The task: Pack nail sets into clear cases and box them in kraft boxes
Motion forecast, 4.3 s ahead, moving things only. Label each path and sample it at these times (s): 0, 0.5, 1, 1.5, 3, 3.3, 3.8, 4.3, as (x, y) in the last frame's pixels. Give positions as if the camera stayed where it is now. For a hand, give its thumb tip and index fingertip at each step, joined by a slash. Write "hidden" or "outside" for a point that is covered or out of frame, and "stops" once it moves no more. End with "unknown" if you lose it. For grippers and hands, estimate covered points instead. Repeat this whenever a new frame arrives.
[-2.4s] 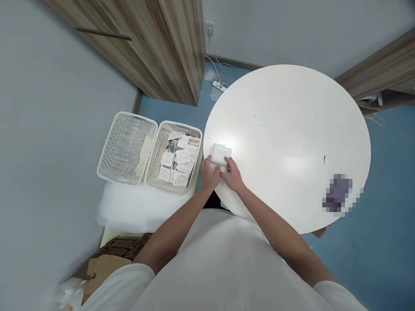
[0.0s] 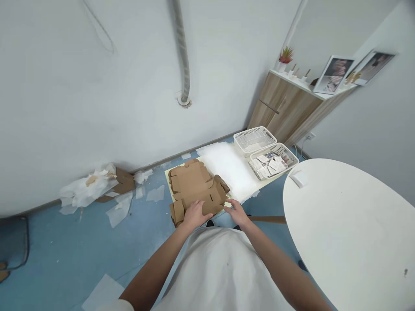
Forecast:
flat kraft box blank: (196, 186) (194, 186) (194, 183) (201, 186) (325, 236) (330, 246) (330, 237) (330, 237)
left hand: (211, 214)/(205, 202) (204, 212)/(204, 212) (193, 206)/(197, 205) (202, 213)/(203, 212) (305, 221)/(303, 219) (314, 225)/(310, 221) (307, 214)/(304, 207) (303, 242)/(312, 240)
right hand: (225, 206)/(225, 200) (218, 197)/(217, 191) (208, 208)/(208, 199) (222, 199)/(220, 185) (374, 290)/(361, 275) (366, 302)/(360, 288) (357, 292)/(359, 289) (363, 286)/(370, 288)

